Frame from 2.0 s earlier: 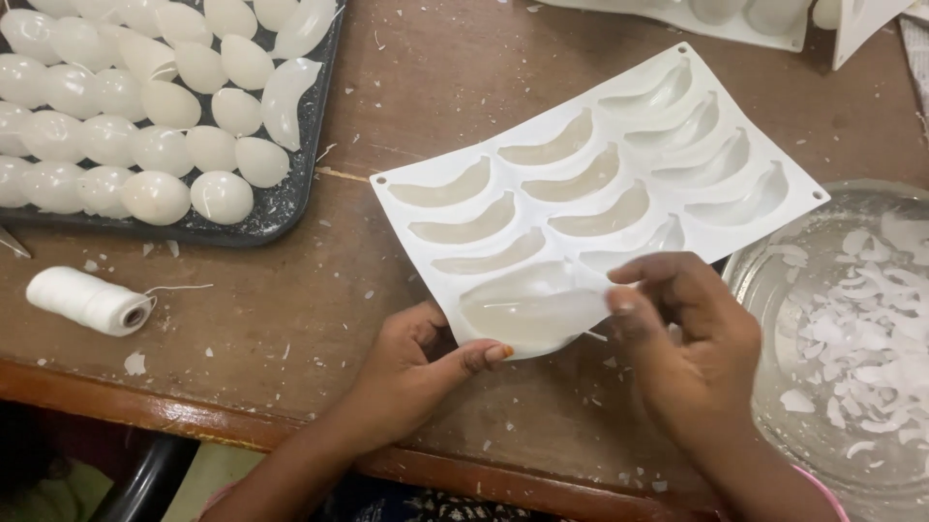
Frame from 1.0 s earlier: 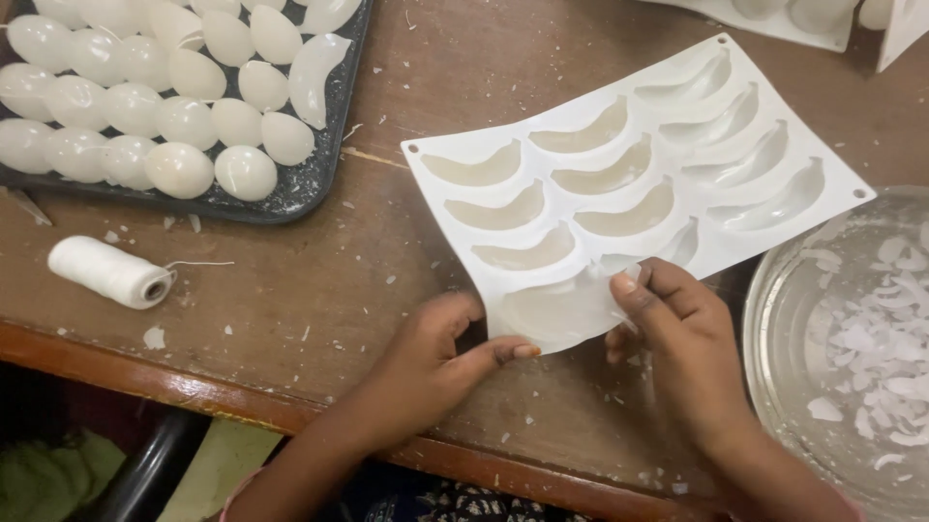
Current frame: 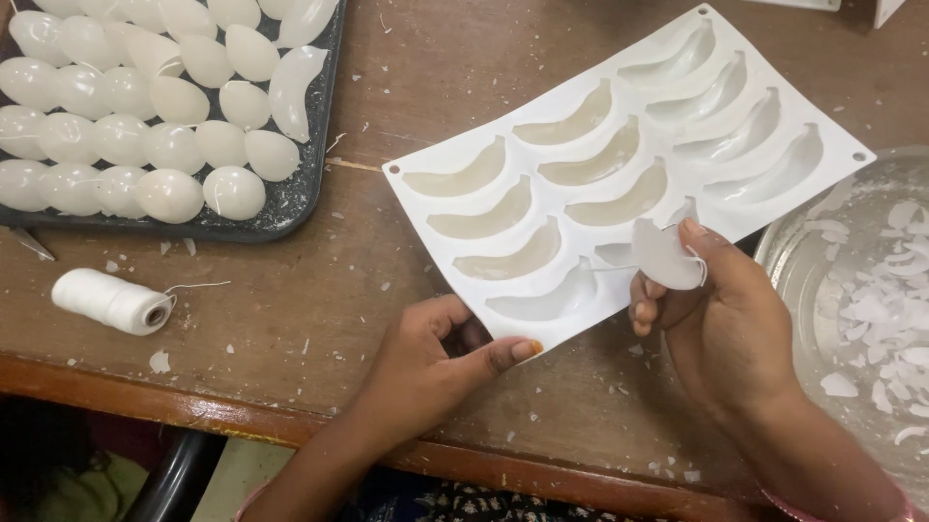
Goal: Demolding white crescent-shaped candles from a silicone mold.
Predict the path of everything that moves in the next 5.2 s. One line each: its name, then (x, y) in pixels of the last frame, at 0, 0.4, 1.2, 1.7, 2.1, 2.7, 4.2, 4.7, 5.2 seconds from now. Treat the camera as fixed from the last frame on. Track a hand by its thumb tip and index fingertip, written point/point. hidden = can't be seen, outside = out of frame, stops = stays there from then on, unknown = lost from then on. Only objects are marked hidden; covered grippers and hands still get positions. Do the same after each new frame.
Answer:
white crescent-shaped candle: (665, 257) (558, 267) (531, 322) (528, 321) (515, 310) (498, 305) (373, 132) outside outside
left hand: (523, 348)/(497, 352) (493, 321)/(481, 265) (506, 339)/(504, 310) (503, 338)/(494, 300) (504, 334)/(494, 283) (484, 322)/(492, 295) (354, 184)/(324, 150) outside outside
right hand: (697, 224)/(660, 252) (623, 263)/(599, 259) (583, 332)/(560, 298) (606, 347)/(578, 307) (579, 329)/(574, 321) (596, 308)/(593, 295) (585, 309)/(584, 265) (554, 331)/(554, 317) (545, 349)/(553, 334)

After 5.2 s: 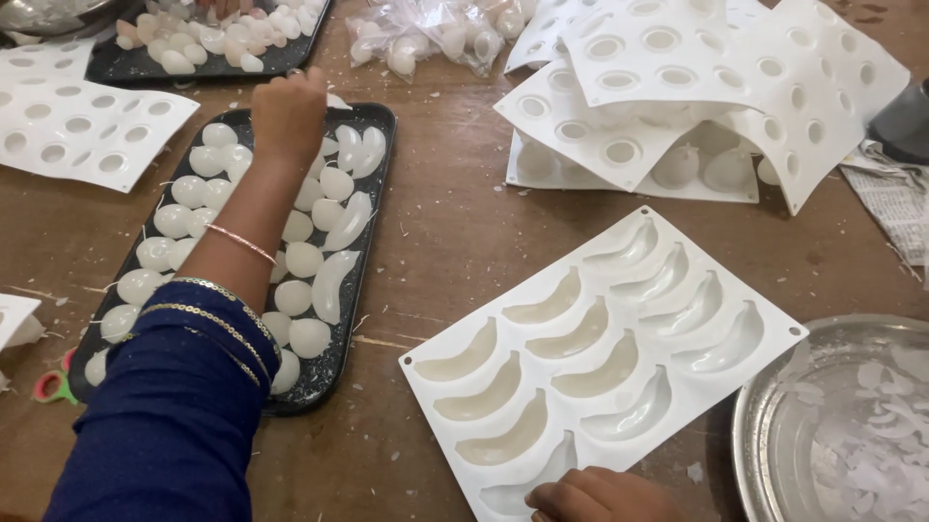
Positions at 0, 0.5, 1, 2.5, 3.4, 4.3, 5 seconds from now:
white silicone mold with crescent cavities: (595, 354) (595, 354) (595, 354) (595, 354) (575, 348) (597, 397) (625, 382)
white crescent-shaped candle: (334, 101) (334, 122) (336, 126) (342, 125) (314, 176) stops
left hand: (305, 96)/(310, 92) (301, 125)/(313, 106) (319, 133)/(314, 122) (339, 136)/(336, 134) (519, 294)/(497, 306) (520, 385)/(529, 342) (543, 416)/(552, 404)
right hand: (537, 518)/(544, 500) (548, 515)/(546, 507) (542, 519)/(538, 505) (536, 519)/(542, 501) outside/(515, 513) (574, 490)/(562, 423) (671, 355)/(658, 306)

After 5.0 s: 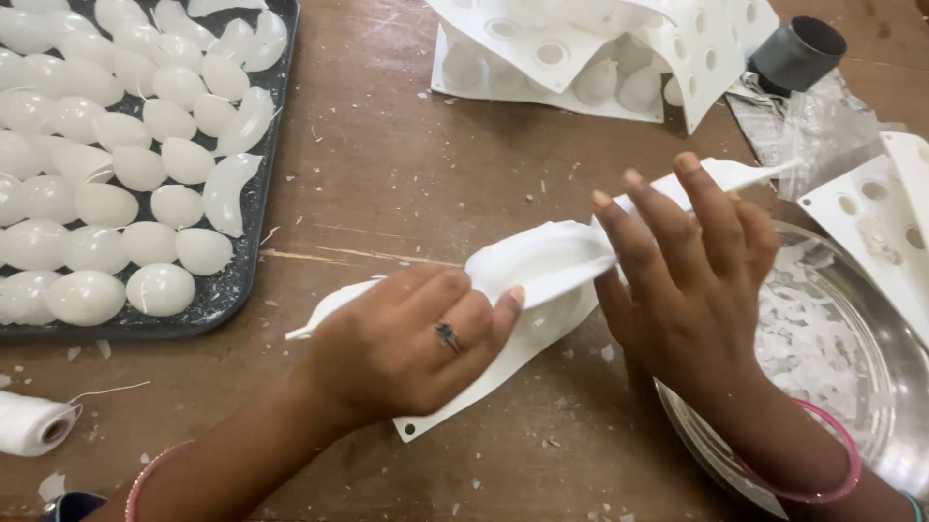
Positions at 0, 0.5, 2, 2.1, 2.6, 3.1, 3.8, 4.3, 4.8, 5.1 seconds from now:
white silicone mold with crescent cavities: (559, 283) (543, 282) (543, 300) (543, 301) (545, 298) (552, 283) (554, 286) (554, 283) (558, 290) (546, 272)
left hand: (492, 306)/(504, 291) (505, 329)/(496, 271) (505, 288)/(485, 290) (509, 289)/(488, 293) (506, 292)/(484, 293) (517, 304)/(496, 295) (487, 271)/(470, 269) (506, 294)/(491, 295) (529, 313)/(511, 315) (475, 257)/(474, 241)
right hand: (606, 251)/(607, 196) (605, 300)/(586, 256) (601, 326)/(581, 294) (604, 328)/(580, 295) (606, 331)/(577, 289) (558, 323)/(540, 300) (716, 296)/(702, 286) (580, 330)/(608, 293) (524, 380)/(580, 264) (591, 319)/(600, 280)

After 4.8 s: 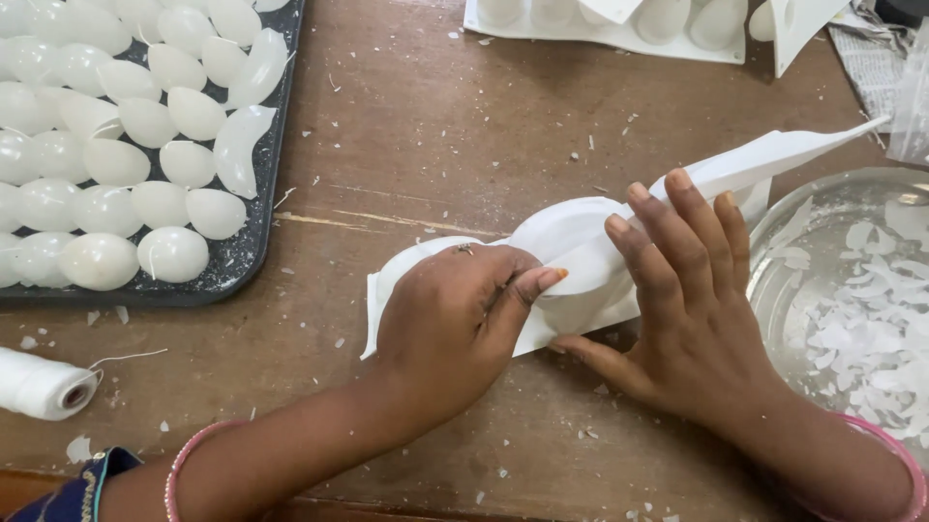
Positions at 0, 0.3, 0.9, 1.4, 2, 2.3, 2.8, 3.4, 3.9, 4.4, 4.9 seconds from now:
white silicone mold with crescent cavities: (588, 254) (575, 233) (551, 217) (529, 211) stops
white crescent-shaped candle: hidden (580, 256) (580, 256) (580, 337) (196, 7) outside (220, 39) (230, 40) (228, 40) (225, 48) (207, 57)
left hand: (555, 280)/(536, 282) (495, 216)/(494, 197) (519, 255)/(514, 202) (553, 306)/(554, 282) (160, 11)/(160, 12) (98, 16)/(89, 22) (215, 84)/(193, 87) (223, 94)/(195, 59) (217, 81)/(177, 98) (223, 86)/(180, 103) (435, 166)/(386, 150)
right hand: (550, 353)/(618, 224) (630, 288)/(642, 243) (601, 290)/(591, 230) (603, 315)/(574, 299) (597, 301)/(612, 213) (583, 311)/(588, 227) (557, 333)/(540, 289) (556, 334)/(552, 317) (561, 338)/(556, 321) stops

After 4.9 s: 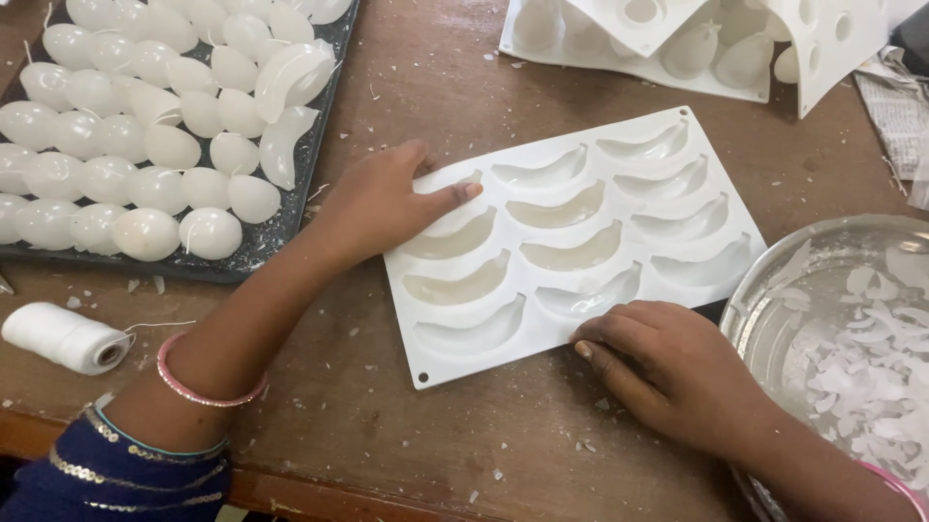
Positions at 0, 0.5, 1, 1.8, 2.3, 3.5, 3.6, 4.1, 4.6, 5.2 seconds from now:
white silicone mold with crescent cavities: (566, 233) (543, 255) (545, 257) (543, 284) (548, 285) (549, 283) (544, 284) (546, 282) (558, 274) (562, 280)
left hand: (476, 183)/(429, 166) (459, 206)/(400, 217) (466, 254)/(457, 222) (498, 275)/(513, 227) (507, 286)/(518, 229) (508, 297)/(530, 223) (506, 298)/(530, 223) (508, 297)/(522, 217) (522, 304)/(521, 208) (540, 318)/(545, 225)
right hand: (590, 357)/(587, 340) (593, 352)/(598, 338) (589, 352)/(596, 340) (581, 356)/(598, 345) (579, 350)/(595, 337) (697, 338)/(691, 314) (802, 349)/(775, 320) (590, 286)/(598, 225) (571, 311)/(589, 226) (561, 339)/(579, 233)

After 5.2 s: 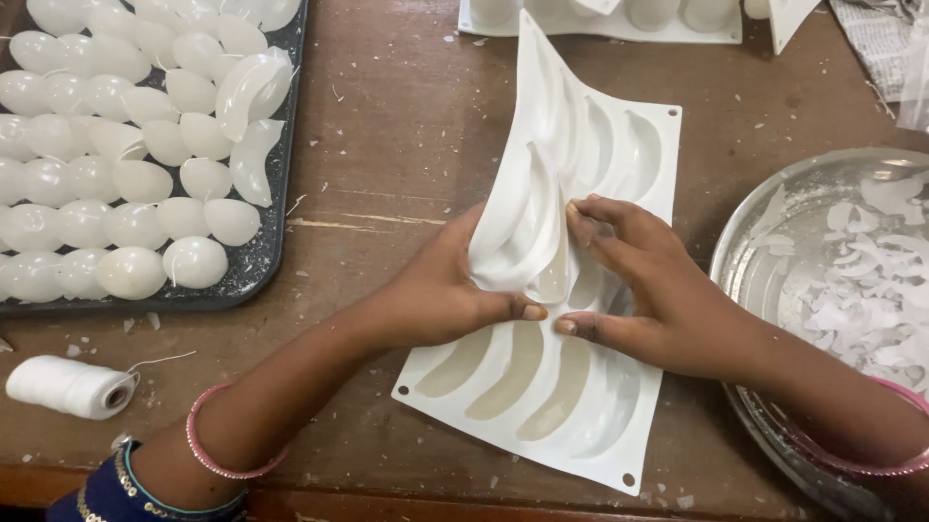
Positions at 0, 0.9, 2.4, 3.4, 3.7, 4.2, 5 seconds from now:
white crescent-shaped candle: (555, 258) (573, 274) (627, 225) (579, 270) (572, 267) (493, 189) (180, 57)
left hand: (541, 316)/(536, 215) (553, 327)/(548, 226) (524, 276)/(517, 227) (530, 275)/(529, 275) (522, 258)/(523, 270) (455, 193)/(450, 202) (154, 56)/(182, 90)
right hand: (565, 334)/(572, 220) (574, 309)/(572, 246) (698, 208)/(635, 214) (659, 225)/(610, 238) (627, 249)/(601, 245) (644, 231)/(598, 213) (573, 289)/(559, 283)

